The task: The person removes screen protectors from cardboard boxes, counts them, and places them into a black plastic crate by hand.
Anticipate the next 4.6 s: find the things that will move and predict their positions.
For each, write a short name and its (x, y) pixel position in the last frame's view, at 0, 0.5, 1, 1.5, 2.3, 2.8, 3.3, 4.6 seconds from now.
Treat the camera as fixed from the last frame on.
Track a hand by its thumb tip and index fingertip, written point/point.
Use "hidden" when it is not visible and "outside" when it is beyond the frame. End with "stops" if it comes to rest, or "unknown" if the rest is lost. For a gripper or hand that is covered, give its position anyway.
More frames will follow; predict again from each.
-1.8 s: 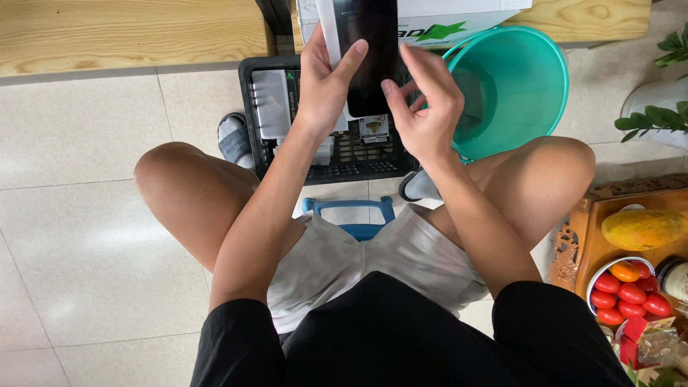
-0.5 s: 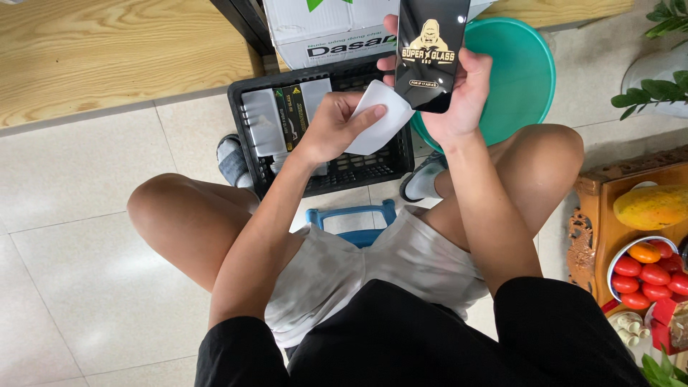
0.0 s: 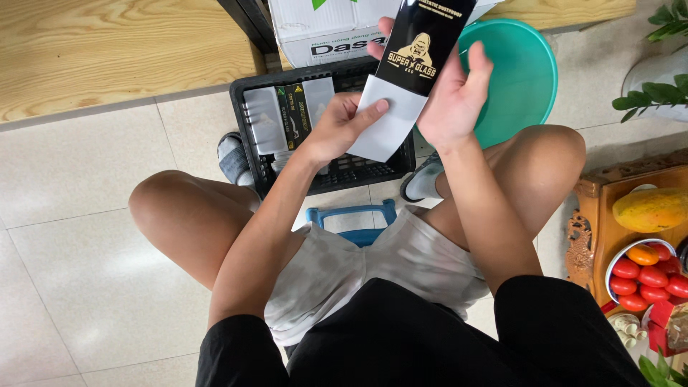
black Super Glass screen protector: (419, 45) (388, 62) hidden hidden hidden hidden hidden hidden
white translucent sleeve: (386, 119) (374, 121) (345, 74) (335, 97) (307, 104) stops
white translucent sleeve: (267, 119) (267, 119) (267, 119) (267, 119) (267, 119) (267, 119) (266, 120) (337, 89)
left hand: (384, 105)/(387, 120) (375, 93)/(382, 109) (324, 59)/(345, 51) (277, 66)/(281, 28) (363, 134)/(373, 118) (371, 130)/(388, 119) (365, 125)/(376, 115) (346, 67)/(321, 37)
right hand: (477, 43)/(421, 7) (457, 47)/(393, 50) (345, 107)/(365, 51) (328, 123)/(336, 78) (297, 123)/(310, 97) (278, 117)/(291, 105) (273, 130)/(280, 130) (344, 148)/(358, 134)

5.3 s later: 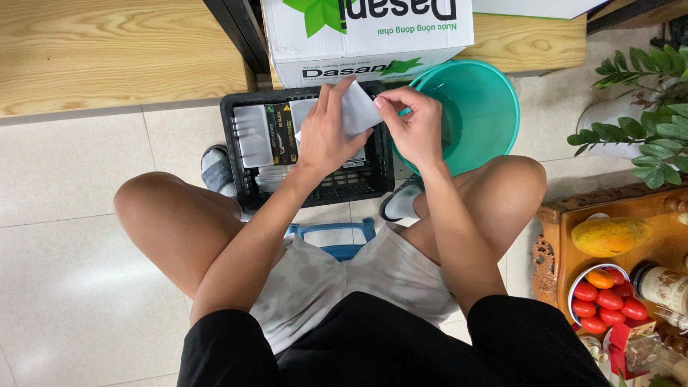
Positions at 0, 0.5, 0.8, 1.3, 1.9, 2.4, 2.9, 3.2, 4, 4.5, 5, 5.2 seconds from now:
black Super Glass screen protector: hidden hidden (382, 90) (403, 77) (366, 98) (349, 94) (351, 95) (352, 94) (351, 93) (347, 81) (337, 85) (338, 85)
white translucent sleeve: (353, 111) (354, 113) (358, 116) (363, 132) (328, 97) (318, 64) (318, 65) (319, 67) (316, 67) (328, 91) (318, 102) (317, 105)
left hand: (368, 134)/(352, 78) (369, 135)/(354, 81) (372, 139)/(354, 85) (379, 156)/(373, 101) (320, 81)/(327, 85) (328, 71)/(338, 75) (323, 75)/(336, 83) (324, 76)/(336, 86) (322, 75)/(332, 89) (315, 77)/(330, 89) (317, 75)/(328, 62) (317, 74)/(328, 60)
right hand: (380, 100)/(377, 99) (377, 104)/(376, 105) (403, 78)/(403, 81) (414, 98)/(400, 57) (390, 93)/(348, 86) (378, 87)/(332, 102) (377, 90)/(330, 97) (378, 90)/(331, 97) (376, 94)/(330, 99) (345, 108)/(363, 73) (368, 95)/(363, 81) (366, 97)/(363, 81)

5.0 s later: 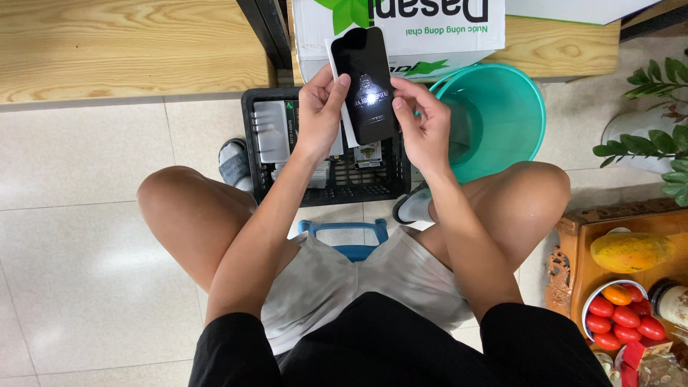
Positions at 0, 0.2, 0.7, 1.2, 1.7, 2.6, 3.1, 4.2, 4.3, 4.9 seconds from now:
black Super Glass screen protector: (365, 86) (366, 86) (364, 85) (380, 86) (470, 60) (428, 72) (425, 93) hidden hidden hidden
white translucent sleeve: (343, 102) (341, 105) (337, 93) (350, 108) (378, 123) (387, 143) (383, 153) (342, 105) (335, 116) (319, 121)
left hand: (347, 75)/(358, 62) (347, 74)/(358, 60) (346, 73)/(359, 58) (366, 92)/(356, 81) (385, 113)/(385, 115) (398, 138)/(392, 144) (396, 142)/(397, 146) (307, 69)/(317, 49) (296, 67)/(311, 51) (380, 140)/(387, 130)
right hand: (396, 98)/(392, 82) (394, 99)/(392, 83) (390, 103)/(392, 86) (363, 116)/(396, 75) (497, 77)/(463, 41) (451, 85)/(410, 62) (487, 73)/(453, 48) (337, 134)/(353, 96) (328, 145)/(344, 112) (311, 138)/(327, 116)

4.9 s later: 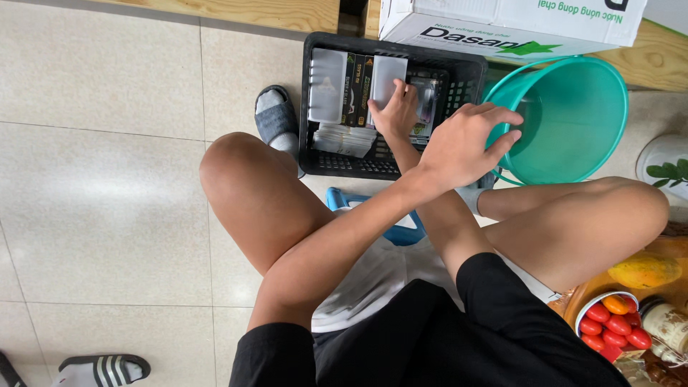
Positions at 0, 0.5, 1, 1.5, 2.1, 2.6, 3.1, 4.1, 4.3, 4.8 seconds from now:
black Super Glass screen protector: hidden hidden hidden hidden hidden hidden (559, 44) (628, 66) (654, 65) (586, 88)
white translucent sleeve: (327, 85) (327, 85) (326, 84) (351, 93) (461, 81) (477, 79) (515, 74) (524, 115) (521, 120) (513, 77)
left hand: (509, 133)/(521, 124) (514, 133)/(525, 122) (508, 133)/(519, 122) (508, 129)/(516, 115) (501, 83)/(440, 42) (502, 69)/(467, 38) (529, 116)/(519, 28) (537, 153)/(544, 70) (534, 153)/(539, 74) (520, 61)/(511, 70)
right hand: (371, 103)/(396, 82) (367, 102)/(391, 78) (330, 102)/(339, 101) (359, 108)/(363, 110) (482, 123)/(484, 122) (475, 143)/(485, 134) (584, 83)/(572, 70) (625, 109)/(618, 51) outside/(682, 29) (639, 77)/(574, 52)

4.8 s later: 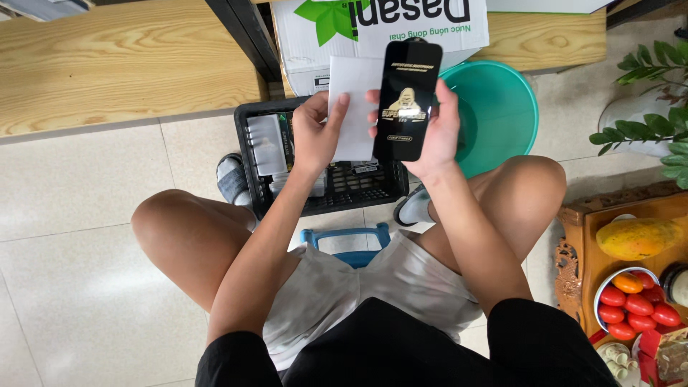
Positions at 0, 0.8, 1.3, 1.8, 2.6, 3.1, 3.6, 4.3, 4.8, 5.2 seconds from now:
black Super Glass screen protector: (406, 101) (357, 103) (360, 102) (362, 102) (376, 91) (359, 91) (355, 85) (357, 84) (360, 86) (376, 90)
white translucent sleeve: (355, 108) (318, 74) (319, 69) (323, 71) (332, 85) (340, 103) (324, 82) (321, 82) (324, 84) (341, 109)
left hand: (345, 96)/(351, 103) (329, 84)/(337, 98) (333, 83)/(346, 91) (336, 86)/(347, 101) (326, 89)/(338, 92) (342, 101)/(355, 99) (337, 91)/(337, 108) (335, 91)/(330, 114) (340, 95)/(347, 100) (343, 95)/(348, 95)
right hand: (438, 83)/(386, 78) (385, 107)/(340, 106) (390, 100)/(350, 113) (391, 101)/(351, 110) (404, 101)/(362, 104) (362, 117)/(371, 86) (385, 105)/(386, 84) (386, 109)/(386, 87) (386, 107)/(388, 92) (366, 120)/(398, 78)

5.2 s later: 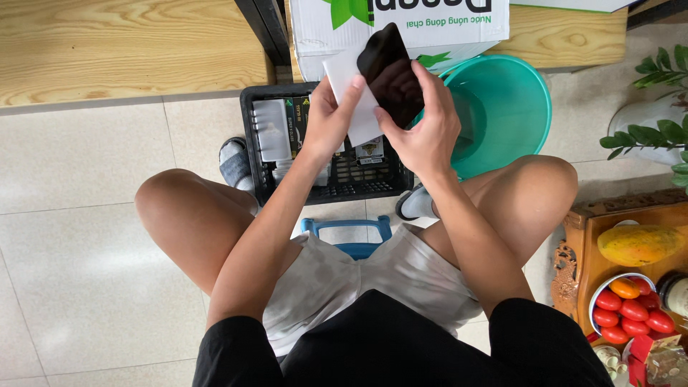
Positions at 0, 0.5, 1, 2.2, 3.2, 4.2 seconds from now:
black Super Glass screen protector: (392, 76) (480, 56) (434, 72) hidden hidden hidden
white translucent sleeve: (354, 95) (382, 109) (388, 143) (377, 122) (343, 103) (323, 122)
left hand: (358, 80)/(362, 80) (387, 112)/(374, 126) (400, 138)/(388, 152) (379, 102)/(383, 104) (305, 58)/(297, 47) (410, 171)/(408, 156)
right hand: (379, 107)/(416, 65) (512, 72)/(471, 39) (461, 86)/(412, 72) (422, 94)/(399, 69) (347, 124)/(347, 124) (333, 131)/(345, 125)

